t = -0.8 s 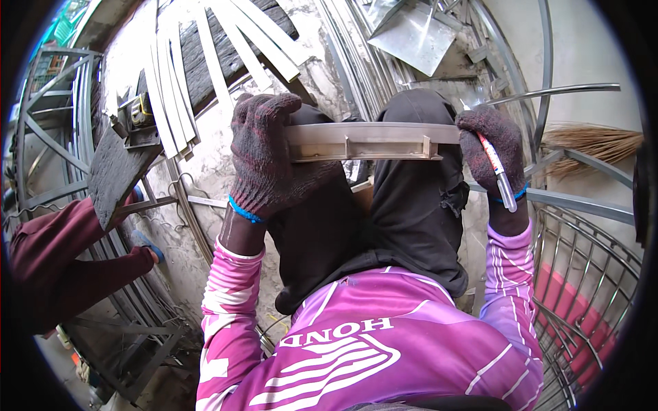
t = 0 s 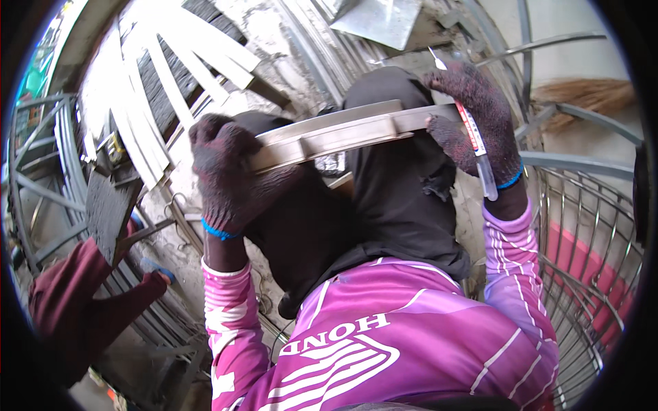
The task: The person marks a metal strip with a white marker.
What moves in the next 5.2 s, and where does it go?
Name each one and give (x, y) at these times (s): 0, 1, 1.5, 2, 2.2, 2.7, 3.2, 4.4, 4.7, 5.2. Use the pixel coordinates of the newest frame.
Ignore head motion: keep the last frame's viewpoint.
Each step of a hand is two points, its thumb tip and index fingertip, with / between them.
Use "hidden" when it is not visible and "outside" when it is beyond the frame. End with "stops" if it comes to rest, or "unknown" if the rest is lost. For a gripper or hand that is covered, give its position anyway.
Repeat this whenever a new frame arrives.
white marker with red label: (473, 134) (362, 148) (330, 154) (326, 160) (324, 160) (420, 107) (394, 144) (469, 111) (483, 116) (461, 126)
long flat metal strip: (386, 124) (455, 116) (446, 117) (442, 119) (442, 118) (352, 140) (465, 117) (372, 133) (388, 128) (353, 139)
metal marking jig with tabs: (327, 139) (278, 161) (268, 169) (264, 171) (262, 171) (317, 147) (304, 154) (320, 143) (318, 143) (314, 143)
left hand: (288, 168)/(252, 147) (293, 171)/(258, 149) (301, 175)/(262, 138) (298, 174)/(261, 130) (299, 175)/(261, 130) (294, 174)/(256, 150) (292, 178)/(249, 154) (283, 173)/(243, 156) (280, 178)/(239, 156) (278, 180)/(235, 161)
right hand: (434, 119)/(431, 80) (294, 181)/(268, 156) (278, 180)/(258, 158) (275, 191)/(257, 166) (275, 189)/(258, 164) (352, 141)/(334, 111) (336, 166)/(331, 142) (413, 122)/(402, 92) (415, 135)/(407, 103) (402, 142)/(393, 112)

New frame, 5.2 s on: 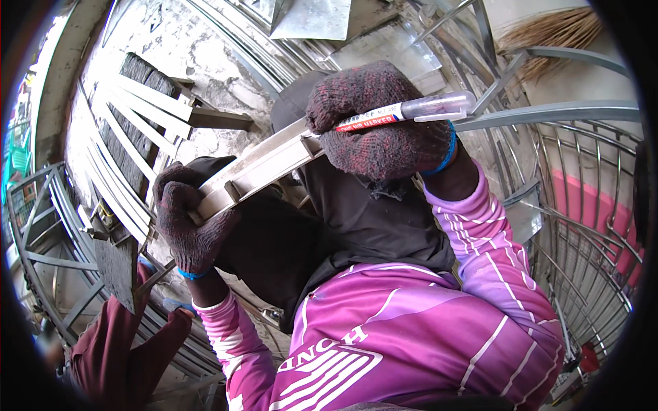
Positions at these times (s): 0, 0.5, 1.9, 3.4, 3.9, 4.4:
white marker with red label: (391, 114) (411, 100) (322, 225) (413, 122) (402, 141) (308, 218)
long flat metal strip: (298, 152) (320, 135) (118, 199) (303, 141) (323, 136) (268, 172)
metal marking jig with tabs: (262, 167) (262, 165) (221, 218) (265, 164) (262, 168) (252, 183)
left hand: (238, 211)/(196, 205) (235, 208)/(197, 199) (158, 177)/(176, 158) (237, 192)/(197, 184) (238, 199)/(198, 195) (250, 199)/(206, 193)
right hand: (327, 152)/(310, 125) (342, 139)/(329, 103) (271, 201)/(224, 165) (373, 101)/(366, 92) (366, 118)/(353, 95) (239, 245)/(225, 195)

